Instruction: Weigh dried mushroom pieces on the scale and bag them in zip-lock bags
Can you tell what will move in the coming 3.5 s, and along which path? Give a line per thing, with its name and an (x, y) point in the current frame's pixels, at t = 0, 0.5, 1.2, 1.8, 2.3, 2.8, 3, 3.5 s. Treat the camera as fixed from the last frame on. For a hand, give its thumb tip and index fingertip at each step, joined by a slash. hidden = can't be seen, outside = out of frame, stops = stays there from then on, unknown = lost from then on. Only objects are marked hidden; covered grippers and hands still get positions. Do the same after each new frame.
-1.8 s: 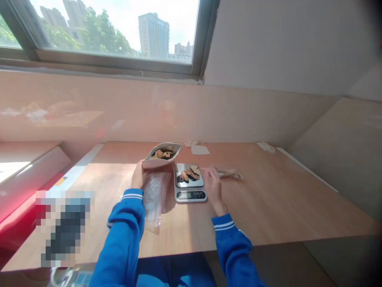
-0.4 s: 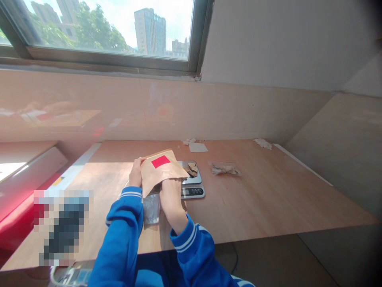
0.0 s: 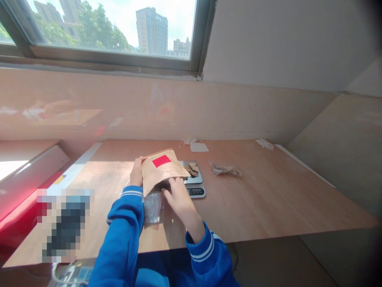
brown paper pouch with red label: (162, 168) (159, 158) (155, 146) stops
dark mushroom piece: hidden (169, 184) (193, 179) stops
right hand: (166, 188)/(162, 181) (169, 187)/(161, 180) (195, 179)/(192, 179) (214, 186)/(207, 179) (217, 190)/(212, 187) (214, 191)/(208, 188) stops

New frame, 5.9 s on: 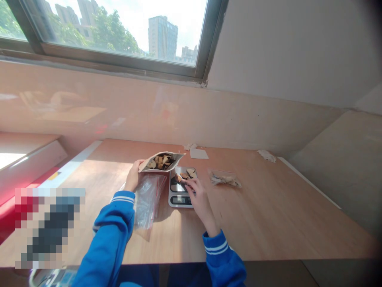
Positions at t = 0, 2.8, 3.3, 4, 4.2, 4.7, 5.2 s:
brown paper pouch with red label: (160, 163) hidden (156, 150) (155, 149) (155, 149) (154, 148) (152, 146)
pale round mushroom slice: hidden (210, 187) (211, 182) (210, 185) (211, 180) (188, 184) (188, 184)
dark mushroom piece: (189, 185) (189, 185) (200, 188) (209, 190) (212, 191) (220, 194) (220, 194)
right hand: (188, 185)/(183, 182) (207, 191)/(209, 184) (201, 191)/(199, 190) (211, 187)/(209, 181) (211, 184)/(209, 178) (196, 188)/(194, 180) (214, 195)/(212, 186)

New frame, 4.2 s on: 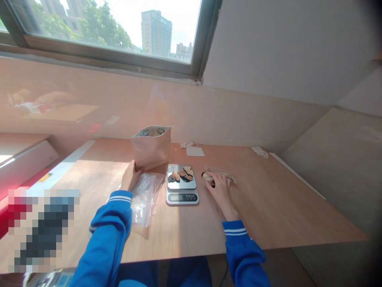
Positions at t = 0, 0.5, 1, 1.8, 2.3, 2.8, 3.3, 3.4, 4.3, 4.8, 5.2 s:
pale round mushroom slice: (208, 177) (185, 181) stops
dark mushroom piece: (208, 187) (216, 189) (216, 189) (216, 189) (216, 189) (216, 190) (216, 191) (218, 192) (175, 178) stops
brown dark-edged mushroom slice: (175, 176) (175, 176) (175, 176) (175, 176) (169, 174) (203, 183) (206, 195) stops
right hand: (207, 180)/(205, 175) (193, 185)/(191, 177) (211, 191)/(209, 183) (208, 191)/(205, 186) (174, 178)/(170, 176) (206, 188)/(203, 183) (216, 191)/(213, 183) (216, 191)/(214, 185) (175, 179)/(174, 174) (214, 199)/(213, 192) (215, 197)/(218, 189)

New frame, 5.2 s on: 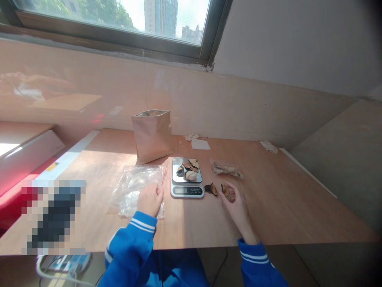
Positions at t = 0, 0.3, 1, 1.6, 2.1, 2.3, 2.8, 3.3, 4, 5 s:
clear zip-lock bag: (140, 188) (140, 188) (139, 188) (164, 186) (163, 182) (160, 179) stops
pale round mushroom slice: (190, 175) (190, 175) (190, 175) (190, 175) (190, 175) (190, 175) (191, 175) (171, 173) hidden hidden
brown dark-edged mushroom slice: (211, 189) (211, 189) (212, 188) (221, 185) stops
brown dark-edged mushroom slice: (228, 192) (216, 179) (219, 189) (221, 196) stops
left hand: (160, 188)/(157, 196) (160, 188)/(157, 196) (158, 186)/(156, 194) (174, 184)/(171, 194) (155, 170)/(152, 181) (155, 161)/(152, 171) (156, 165)/(155, 174) (157, 168)/(155, 178) stops
right hand: (221, 191)/(224, 184) (213, 180)/(210, 177) (218, 191)/(213, 182) (185, 192)/(183, 190) (194, 178)/(191, 179) (193, 178)/(190, 170) (192, 180)/(191, 172) (176, 163)/(175, 164) (181, 170)/(179, 165) (187, 166)/(186, 166)

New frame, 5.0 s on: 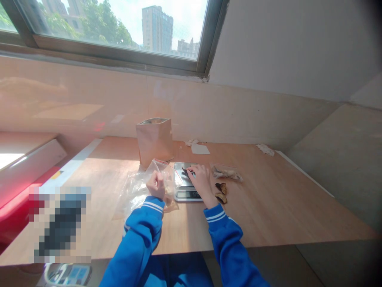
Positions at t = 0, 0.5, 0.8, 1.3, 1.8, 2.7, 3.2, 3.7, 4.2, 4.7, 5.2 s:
clear zip-lock bag: (164, 183) (163, 183) (163, 183) (163, 182) (165, 181) (183, 189) (184, 191) stops
long dried mushroom slice: (189, 172) (165, 175) (164, 173) (164, 171) (165, 173) hidden hidden hidden hidden hidden hidden
tan dried mushroom slice: (196, 168) (196, 168) (192, 168) (187, 164) hidden hidden hidden hidden hidden hidden hidden
right hand: (189, 170)/(187, 170) (166, 163)/(164, 164) (188, 168)/(186, 163) (186, 160)/(185, 155) (175, 159)/(173, 154) (201, 177)/(194, 177) (206, 179)/(199, 180) (205, 180)/(201, 182) (202, 180)/(199, 183) stops

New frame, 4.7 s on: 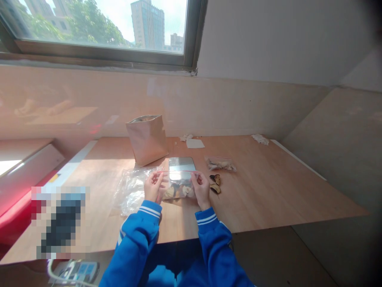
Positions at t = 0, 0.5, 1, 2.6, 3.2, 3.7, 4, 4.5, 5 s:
clear zip-lock bag: (177, 186) (177, 186) (177, 188) (176, 191) (175, 191) (176, 191) (176, 192) (224, 163) (221, 165)
left hand: (164, 173)/(161, 174) (165, 175)/(163, 174) (166, 175)/(164, 175) (174, 180)/(171, 180) (176, 181)/(174, 182) (163, 173)/(168, 179) (160, 172)/(169, 180) (159, 174)/(164, 181) (160, 174)/(164, 179)
right hand: (192, 174)/(192, 175) (191, 174)/(191, 176) (188, 176)/(186, 177) (180, 179)/(180, 180) (178, 181)/(179, 184) (190, 173)/(187, 184) (200, 172)/(189, 186) (240, 143)/(237, 154) (220, 163)/(221, 158)

